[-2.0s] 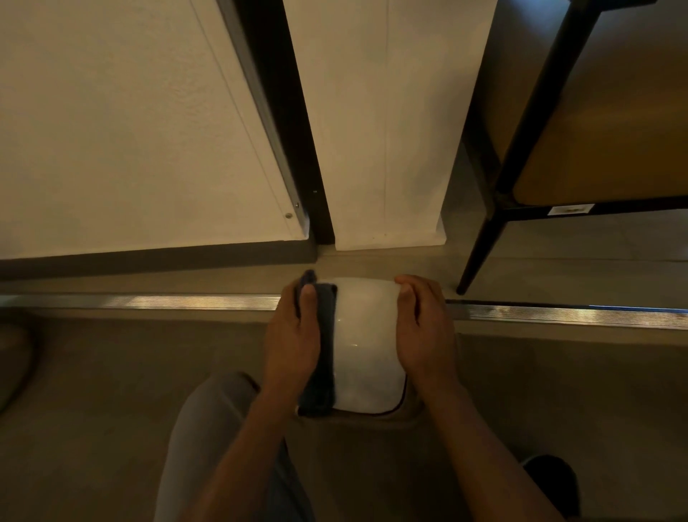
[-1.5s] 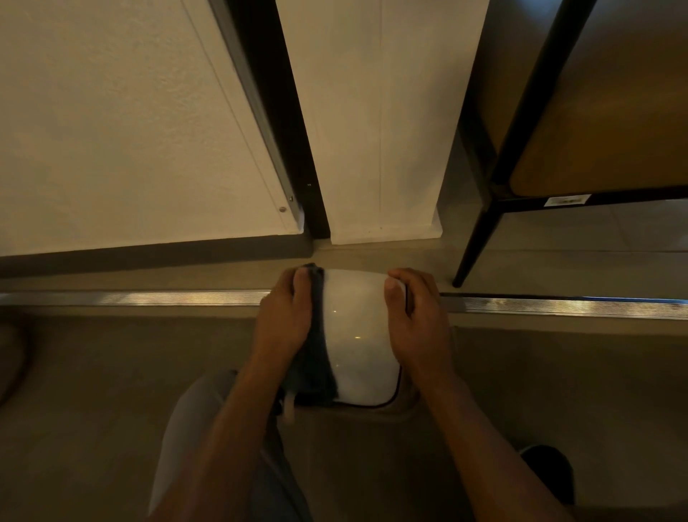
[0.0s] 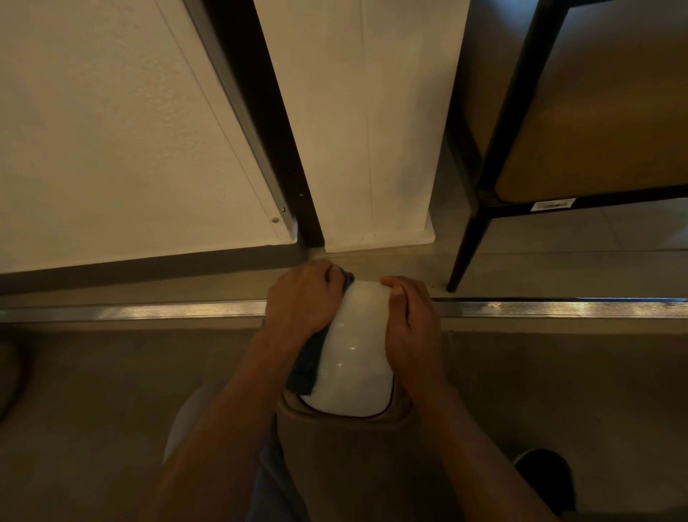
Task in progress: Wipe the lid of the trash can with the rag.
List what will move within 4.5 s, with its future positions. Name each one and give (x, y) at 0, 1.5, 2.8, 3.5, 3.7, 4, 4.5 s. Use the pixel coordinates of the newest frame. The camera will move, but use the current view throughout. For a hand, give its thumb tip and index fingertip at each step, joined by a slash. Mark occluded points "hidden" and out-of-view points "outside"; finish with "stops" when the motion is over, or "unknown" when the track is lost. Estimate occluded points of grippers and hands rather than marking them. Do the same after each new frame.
blue rag: (312, 342) (345, 323) (298, 332) (363, 339) (369, 344) (338, 353) (363, 349)
left hand: (336, 264)/(333, 280) (359, 335)/(368, 307) (366, 293)/(362, 288) (353, 333)/(343, 307) (363, 313)/(356, 292) (324, 299)/(330, 285) (321, 284)/(326, 276)
right hand: (398, 289)/(386, 281) (409, 289)/(386, 280) (398, 292)/(382, 282) (415, 291)/(398, 282) (405, 290)/(400, 281) (346, 318)/(361, 293) (376, 291)/(378, 270)

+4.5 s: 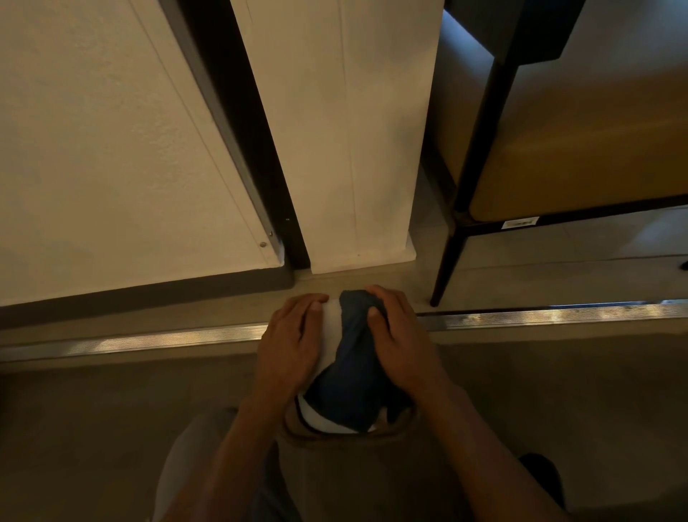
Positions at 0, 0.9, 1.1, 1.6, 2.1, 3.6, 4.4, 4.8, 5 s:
blue rag: (358, 366) (378, 352) (379, 339) (373, 354) (378, 358) (396, 350) (399, 384) (397, 347) (398, 383)
left hand: (314, 305)/(318, 298) (316, 307)/(317, 298) (315, 304)/(317, 297) (315, 306)/(320, 299) (321, 302)/(320, 298) (333, 308)/(324, 299) (342, 307)/(323, 297) stops
right hand: (368, 310)/(368, 289) (379, 293)/(364, 290) (356, 284)/(349, 293) (380, 296)/(372, 292) (387, 340)/(401, 310) (404, 292)/(388, 290) (419, 356)/(413, 334) (401, 293)/(386, 284) (414, 355)/(413, 329)

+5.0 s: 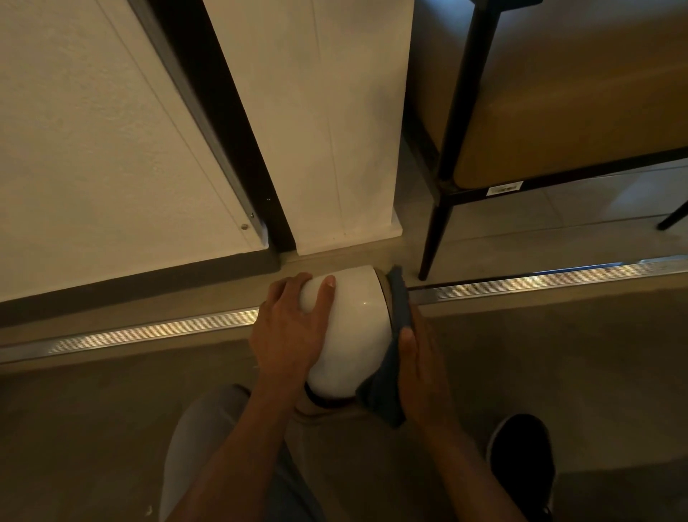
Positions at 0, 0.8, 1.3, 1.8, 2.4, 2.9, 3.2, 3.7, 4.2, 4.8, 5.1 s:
blue rag: (390, 355) (390, 362) (394, 358) (389, 317) (382, 306) (365, 306) (353, 288) (298, 281) (239, 407) (322, 366) (294, 340)
left hand: (326, 283)/(310, 277) (325, 281)/(308, 276) (324, 276)/(309, 273) (325, 278)/(309, 272) (325, 277)/(307, 272) (321, 278)/(303, 271) (316, 275)/(297, 269) (308, 284)/(268, 265) (246, 417)/(222, 405) (319, 367)/(289, 361) (253, 327)/(276, 329)
right hand: (404, 326)/(402, 301) (405, 335)/(406, 308) (409, 341)/(413, 312) (393, 265)/(377, 273) (365, 248)/(354, 252) (341, 261)/(337, 250) (323, 238)/(318, 243) (285, 254)/(258, 261) (297, 289)/(276, 280) (309, 298)/(298, 278) (306, 297)/(297, 278)

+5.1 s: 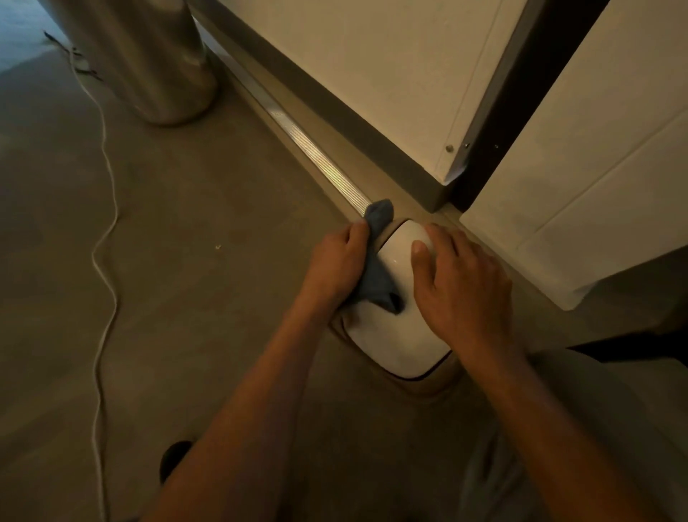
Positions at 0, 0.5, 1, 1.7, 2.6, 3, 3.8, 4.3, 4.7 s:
blue rag: (374, 264) (353, 290) (375, 261) (364, 269) (394, 244) (345, 297) (360, 338) (323, 300) (393, 218)
left hand: (362, 221)/(374, 242) (341, 266)/(356, 279) (374, 258)/(369, 236) (361, 233)/(373, 249) (386, 212)/(395, 204) (324, 270)/(335, 280) (361, 360)/(346, 341) (318, 300)/(325, 297) (384, 213)/(398, 207)

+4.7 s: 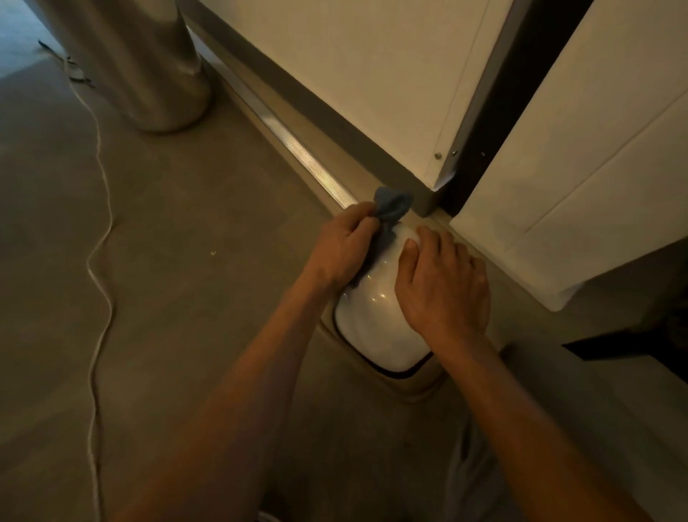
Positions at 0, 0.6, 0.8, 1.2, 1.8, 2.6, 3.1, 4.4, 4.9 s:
blue rag: (384, 224) (420, 220) (375, 241) (435, 235) (430, 240) (438, 267) (443, 272) (457, 251) (445, 248)
left hand: (374, 219)/(388, 213) (412, 206)/(419, 214) (379, 255)/(379, 235) (445, 209)/(434, 221) (474, 242)/(457, 246) (434, 291)/(444, 271) (446, 301)/(459, 281) (491, 270)/(474, 263) (464, 259)/(456, 250)
right hand: (409, 248)/(420, 234) (423, 240)/(427, 242) (434, 249)/(436, 242) (481, 267)/(464, 258) (486, 323)/(489, 300) (489, 335)/(482, 315) (489, 336)/(478, 317) stops

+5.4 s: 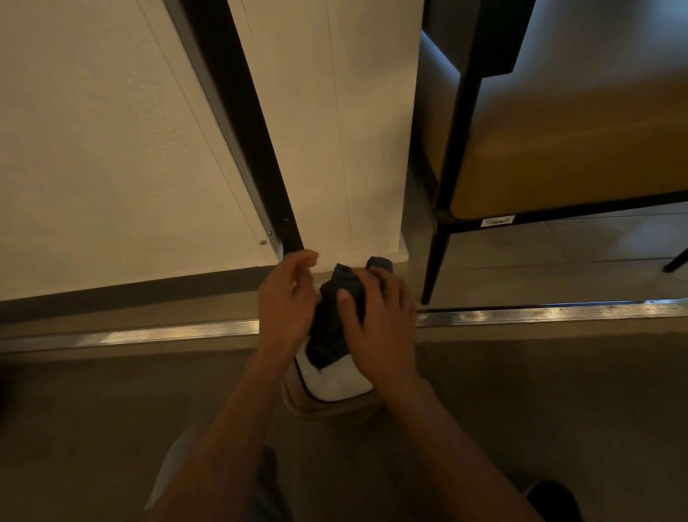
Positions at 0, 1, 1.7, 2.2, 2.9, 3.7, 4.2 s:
blue rag: (335, 312) (387, 331) (392, 330) (395, 344) (389, 366) (382, 325) (384, 352)
left hand: (304, 268)/(314, 258) (306, 294)/(308, 287) (303, 297)/(306, 286) (311, 288)/(323, 282) (310, 290)/(319, 284) (310, 290)/(316, 286) (307, 290)/(313, 290)
right hand: (346, 292)/(356, 271) (394, 307)/(386, 292) (396, 305)/(383, 297) (405, 324)/(396, 306) (403, 352)/(393, 346) (390, 294)/(379, 302) (392, 341)/(395, 329)

